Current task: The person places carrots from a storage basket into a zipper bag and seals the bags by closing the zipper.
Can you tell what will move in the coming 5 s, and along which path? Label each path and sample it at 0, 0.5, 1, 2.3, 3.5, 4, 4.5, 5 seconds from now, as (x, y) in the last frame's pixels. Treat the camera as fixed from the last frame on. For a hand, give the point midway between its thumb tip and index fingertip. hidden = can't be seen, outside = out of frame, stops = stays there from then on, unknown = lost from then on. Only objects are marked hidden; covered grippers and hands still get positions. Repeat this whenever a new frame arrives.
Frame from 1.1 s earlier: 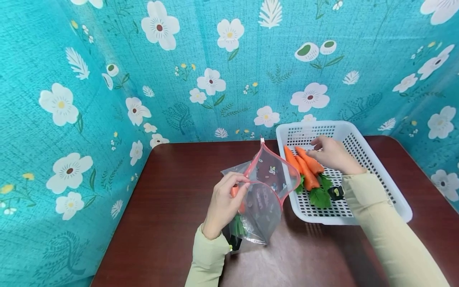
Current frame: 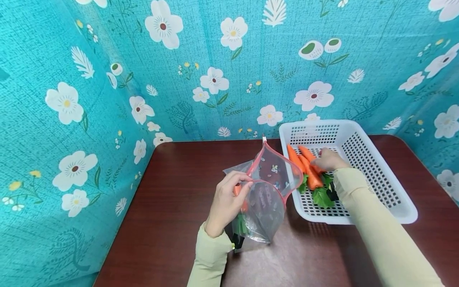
orange carrot with green leaves: (313, 161) (313, 160) (313, 161) (314, 160) (318, 156) (317, 150) (316, 145) (316, 143)

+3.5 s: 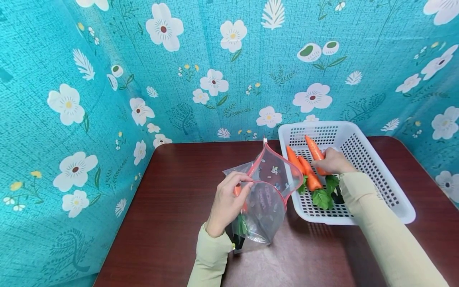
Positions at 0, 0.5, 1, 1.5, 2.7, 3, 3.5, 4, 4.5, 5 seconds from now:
orange carrot with green leaves: (317, 156) (315, 151) (314, 146) (315, 144) (315, 140) (315, 136) (316, 131) (317, 124) (322, 113) (312, 115)
right hand: (323, 162) (320, 157) (319, 153) (320, 151) (319, 144) (319, 142) (319, 137) (319, 131) (324, 122) (312, 125)

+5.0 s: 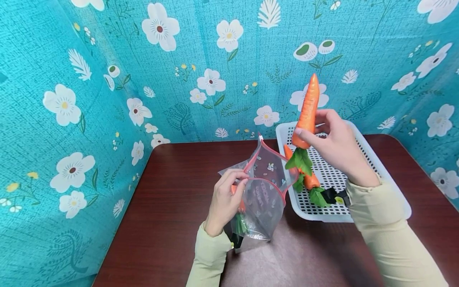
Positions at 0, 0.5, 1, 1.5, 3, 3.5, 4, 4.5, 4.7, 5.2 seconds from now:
orange carrot with green leaves: (308, 114) (293, 122) (283, 132) (278, 140) (263, 189) stops
orange carrot with green leaves: (310, 179) (310, 179) (310, 179) (310, 179) (310, 179) (310, 179) (307, 173) stops
right hand: (308, 123) (292, 132) (283, 142) (280, 150) (304, 144) (311, 156) (314, 168) (310, 174) stops

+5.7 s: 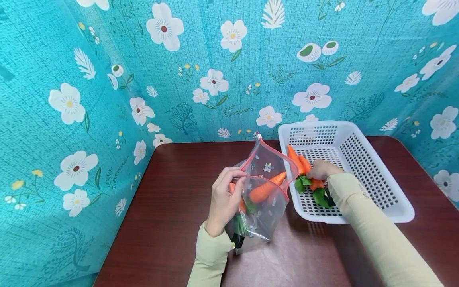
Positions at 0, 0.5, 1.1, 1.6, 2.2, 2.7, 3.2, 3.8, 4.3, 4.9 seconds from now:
orange carrot with green leaves: (310, 172) (309, 172) (310, 172) (312, 171) (314, 167) (315, 162) (315, 155) (316, 151) (319, 143) (323, 133)
right hand: (316, 177) (315, 178) (315, 177) (317, 175) (318, 170) (319, 163) (318, 155) (319, 151) (322, 144) (326, 131)

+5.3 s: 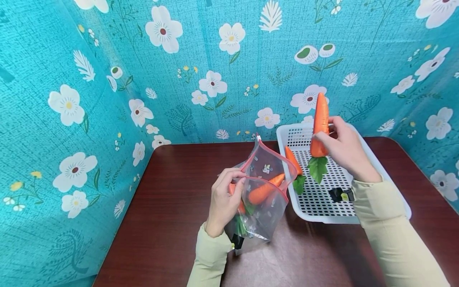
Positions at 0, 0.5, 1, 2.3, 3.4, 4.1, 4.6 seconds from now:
orange carrot with green leaves: (321, 126) (320, 119) (318, 117) (285, 135) (248, 186) stops
left hand: (250, 178) (251, 179) (251, 179) (252, 179) (250, 178) (245, 175) (240, 175)
right hand: (322, 128) (319, 121) (315, 119) (284, 139) (280, 152) (298, 143) (303, 155)

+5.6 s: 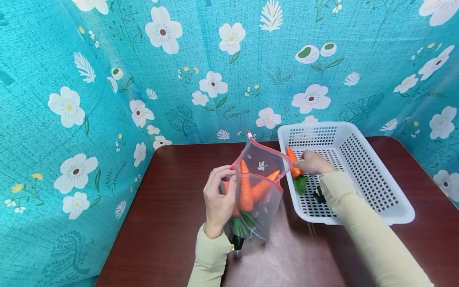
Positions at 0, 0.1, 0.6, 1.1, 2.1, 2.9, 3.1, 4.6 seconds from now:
orange carrot with green leaves: (294, 163) (294, 162) (294, 162) (294, 162) (294, 163) (295, 165) (296, 165) (305, 156)
right hand: (302, 163) (302, 164) (300, 168) (300, 169) (298, 170) (303, 174) (304, 173) (309, 163)

